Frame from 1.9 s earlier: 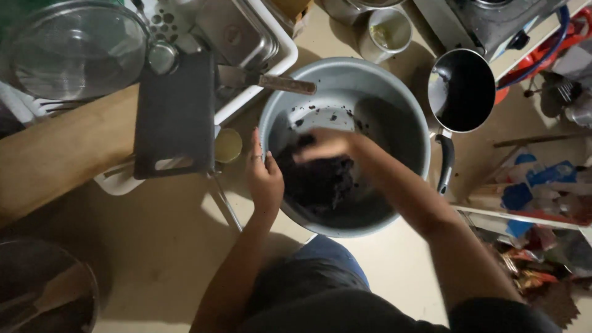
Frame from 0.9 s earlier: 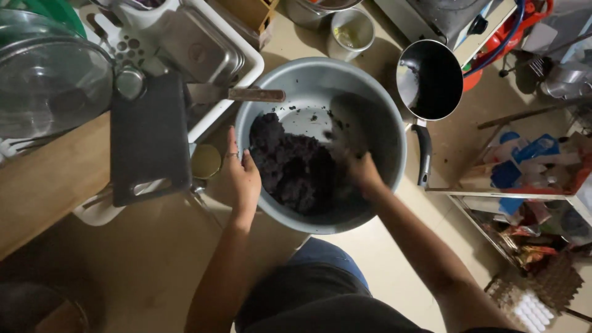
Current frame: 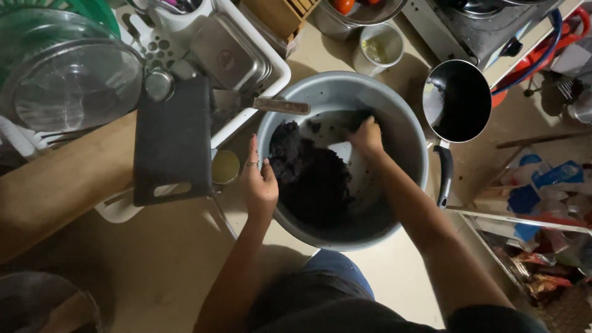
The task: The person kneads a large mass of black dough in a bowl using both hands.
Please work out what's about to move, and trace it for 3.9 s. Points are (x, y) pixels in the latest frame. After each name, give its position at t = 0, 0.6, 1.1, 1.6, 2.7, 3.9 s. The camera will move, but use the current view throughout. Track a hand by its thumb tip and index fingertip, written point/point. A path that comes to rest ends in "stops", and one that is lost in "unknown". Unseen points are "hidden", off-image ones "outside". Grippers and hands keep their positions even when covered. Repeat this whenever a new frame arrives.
right hand: (335, 133)/(355, 119) (292, 168)/(286, 155) (280, 184)/(275, 160) (288, 173)/(278, 153) (293, 149)/(304, 190) (297, 122)/(292, 137)

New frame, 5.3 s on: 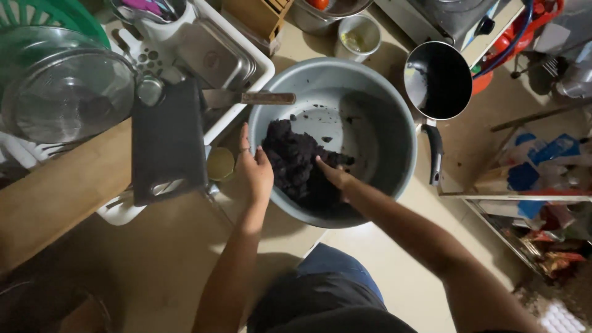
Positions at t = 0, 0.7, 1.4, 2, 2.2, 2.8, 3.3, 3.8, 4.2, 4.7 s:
large mass of black dough: (298, 165) (290, 147) (291, 152) (303, 162) (295, 155) (340, 170) (325, 176) (318, 174) (310, 177) (319, 188)
left hand: (257, 146)/(242, 123) (253, 145)/(238, 122) (253, 142)/(237, 118) (260, 152)/(249, 126) (258, 150)/(246, 122) (307, 151)/(303, 123) (315, 139)/(305, 129) (305, 135)/(295, 137) (296, 144)/(282, 134) (295, 154)/(291, 132)
right hand: (317, 159)/(330, 164) (270, 147)/(275, 143) (270, 101)/(266, 104) (280, 179)/(289, 178) (265, 167)/(277, 164) (351, 150)/(358, 143) (310, 144)/(323, 139) (312, 137)/(319, 139) (313, 150)/(314, 142) (321, 140)/(327, 126)

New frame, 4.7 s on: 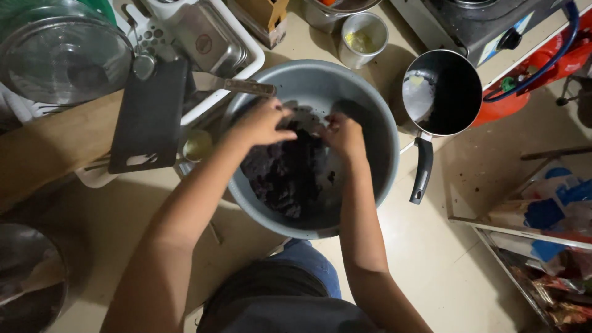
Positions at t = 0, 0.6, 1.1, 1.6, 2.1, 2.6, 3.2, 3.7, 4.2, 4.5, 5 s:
small piece of black dough: hidden (278, 132) (274, 141) (287, 124) (292, 124) (293, 123) (290, 119) hidden hidden hidden hidden
left hand: (290, 140)/(291, 118) (274, 105)/(280, 110) (274, 97)/(272, 127) (268, 101)/(285, 109) (290, 128)/(292, 107) (287, 125)/(291, 119) (282, 116)/(290, 114) (329, 173)/(322, 139) (290, 121)/(294, 110) (282, 123)/(291, 122) (242, 135)/(240, 121)
right hand: (317, 132)/(328, 119) (370, 97)/(364, 100) (344, 97)/(336, 102) (300, 116)/(291, 109) (302, 124)/(300, 113) (302, 124)/(301, 120) (292, 137)/(294, 111) (329, 103)/(318, 112) (298, 124)/(296, 125) (296, 113)/(294, 109) (291, 128)/(290, 131)

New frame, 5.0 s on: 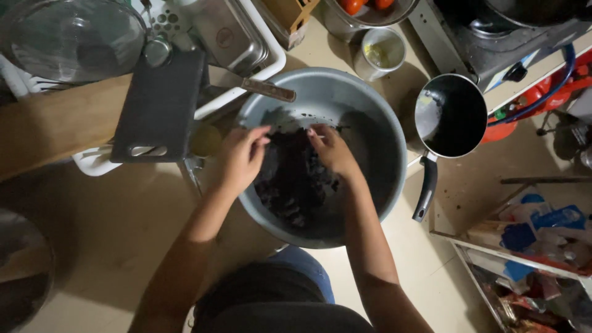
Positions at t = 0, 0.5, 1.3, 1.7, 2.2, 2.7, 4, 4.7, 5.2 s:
large mass of black dough: (296, 178) (287, 178) (297, 166) (298, 179) (301, 167) (291, 155) (310, 171) (316, 190) (295, 195)
left hand: (265, 141)/(265, 126) (254, 151)/(247, 130) (258, 147)/(259, 128) (261, 149)/(257, 129) (263, 150)/(267, 129) (263, 154)/(266, 136) (270, 147)/(278, 137) (273, 157)/(279, 155) (267, 154)/(273, 152)
right hand: (308, 137)/(304, 139) (265, 126)/(270, 129) (286, 171)/(286, 151) (343, 201)/(347, 197) (319, 182)/(323, 179) (273, 151)/(279, 136) (304, 194)/(302, 170) (376, 178)/(369, 185) (287, 155)/(292, 143)

